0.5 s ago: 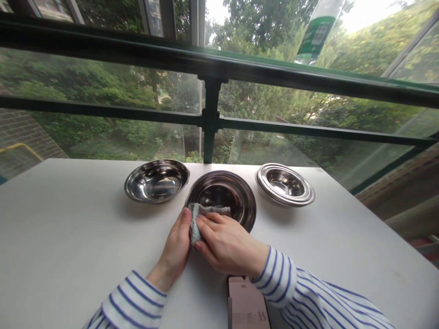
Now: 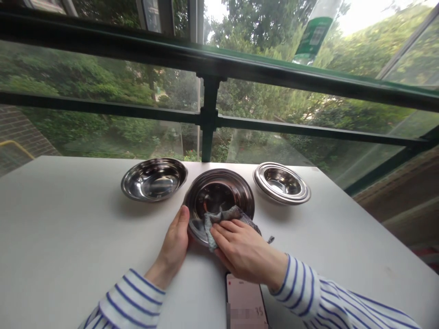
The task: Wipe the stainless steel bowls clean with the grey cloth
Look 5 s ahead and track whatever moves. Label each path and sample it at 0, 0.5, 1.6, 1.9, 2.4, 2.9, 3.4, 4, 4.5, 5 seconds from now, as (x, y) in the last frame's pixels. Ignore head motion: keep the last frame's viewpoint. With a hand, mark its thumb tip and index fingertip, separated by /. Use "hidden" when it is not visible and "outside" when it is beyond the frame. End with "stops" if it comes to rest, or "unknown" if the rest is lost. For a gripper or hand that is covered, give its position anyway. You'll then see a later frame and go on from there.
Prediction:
grey cloth: (225, 223) (223, 224) (208, 195) (204, 212) (200, 214) (202, 217) (201, 211) (204, 217) (205, 217) (208, 218)
right hand: (216, 251)/(208, 232) (213, 251)/(207, 236) (201, 209)/(196, 198) (205, 227)/(203, 230) (197, 233)/(192, 233) (195, 241)/(189, 224) (192, 236)/(189, 216) (195, 242)/(191, 222) (197, 244)/(193, 222) (203, 247)/(197, 225)

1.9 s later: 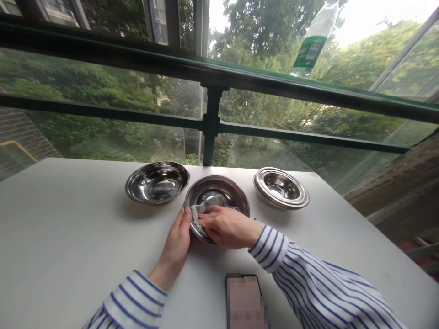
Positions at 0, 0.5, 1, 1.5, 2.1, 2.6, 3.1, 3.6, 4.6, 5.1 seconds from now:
grey cloth: (206, 215) (202, 217) (204, 220) (203, 214) (206, 220) (206, 220) (210, 221) (220, 228) (233, 223) (222, 224)
right hand: (206, 230)/(204, 233) (199, 235)/(194, 235) (197, 243)/(191, 226) (194, 239)/(191, 219) (196, 245)/(193, 225) (199, 247)/(194, 225) (204, 250)/(199, 228) (213, 253)/(208, 235) (221, 255)/(218, 245) (208, 247)/(204, 233)

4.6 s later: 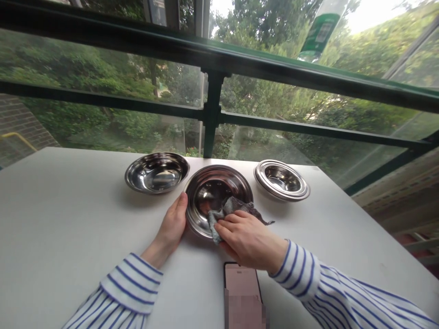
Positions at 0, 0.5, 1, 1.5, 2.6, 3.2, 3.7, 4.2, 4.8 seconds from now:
grey cloth: (232, 214) (220, 215) (229, 214) (207, 212) (218, 194) (208, 194) (212, 216) (230, 218) (232, 216)
right hand: (219, 244)/(217, 234) (207, 236)/(203, 223) (215, 241)/(211, 230) (200, 238)/(196, 218) (211, 208)/(206, 197) (202, 205)/(196, 196) (211, 234)/(205, 230) (219, 242)/(211, 232) (222, 243)/(213, 229)

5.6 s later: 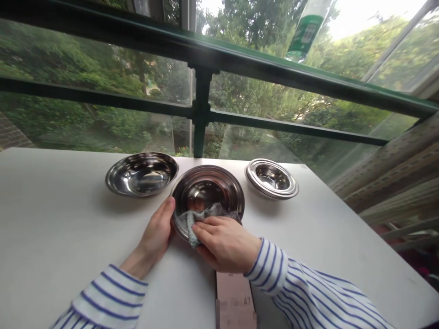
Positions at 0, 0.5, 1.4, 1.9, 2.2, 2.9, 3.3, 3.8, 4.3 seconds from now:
grey cloth: (204, 220) (197, 214) (194, 214) (196, 215) (212, 219) (195, 215) (220, 218) (207, 219) (196, 216)
left hand: (177, 196)/(184, 190) (178, 201)/(190, 191) (177, 198)/(193, 194) (176, 197)/(194, 196) (176, 196)/(192, 195) stops
right hand: (197, 249)/(191, 234) (192, 239)/(183, 222) (189, 242)/(179, 222) (192, 246)/(183, 222) (203, 245)/(203, 241) (192, 240)/(183, 225) (208, 246)/(207, 242) (202, 245)/(195, 235) (190, 244)/(181, 224)

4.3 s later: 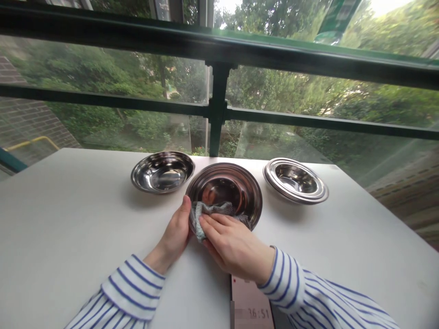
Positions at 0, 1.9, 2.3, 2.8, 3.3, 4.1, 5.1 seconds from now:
grey cloth: (211, 215) (211, 216) (226, 223) (210, 217) (225, 203) (224, 200) (208, 226)
stainless steel bowl: (224, 202) (223, 200) (221, 209) (226, 212) (227, 216) (229, 217) (220, 209)
left hand: (189, 195)/(206, 192) (192, 201)/(205, 193) (182, 197)/(201, 191) (187, 199)/(207, 197) (190, 200)/(207, 198) (194, 200)/(208, 196) (178, 200)/(197, 195)
right hand: (205, 242)/(197, 222) (206, 244)/(197, 223) (216, 251)/(214, 245) (207, 239)/(198, 226) (221, 216)/(210, 202) (219, 213)/(208, 201) (206, 252)/(195, 232)

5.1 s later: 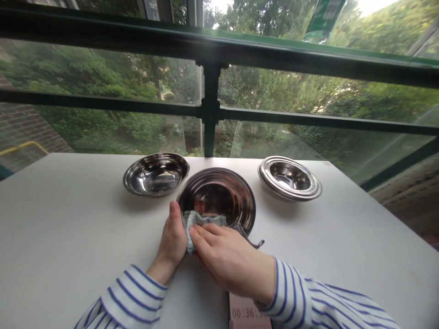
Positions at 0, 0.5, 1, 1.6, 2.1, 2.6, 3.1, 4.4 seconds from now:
grey cloth: (205, 227) (224, 225) (235, 223) (217, 226) (234, 221) (224, 224) (215, 226) (217, 228)
left hand: (173, 202)/(194, 196) (169, 199)/(192, 193) (171, 198)/(192, 194) (173, 198)/(190, 197) (172, 200)/(189, 196) (169, 199)/(181, 196) (170, 200)/(184, 195) (183, 201)/(191, 185)
right hand: (203, 253)/(192, 234) (216, 251)/(206, 239) (222, 254)/(216, 246) (214, 251)/(207, 241) (218, 251)/(212, 241) (213, 253)/(205, 240) (212, 254)/(203, 238) (211, 246)/(198, 229)

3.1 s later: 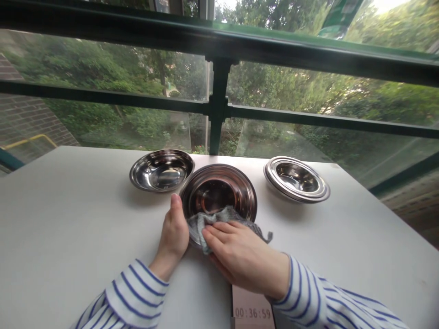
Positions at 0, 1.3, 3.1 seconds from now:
left hand: (174, 196)/(187, 192) (187, 198)/(195, 182) (182, 197)/(197, 190)
right hand: (215, 252)/(205, 236) (213, 244)/(201, 226) (221, 245)/(226, 254)

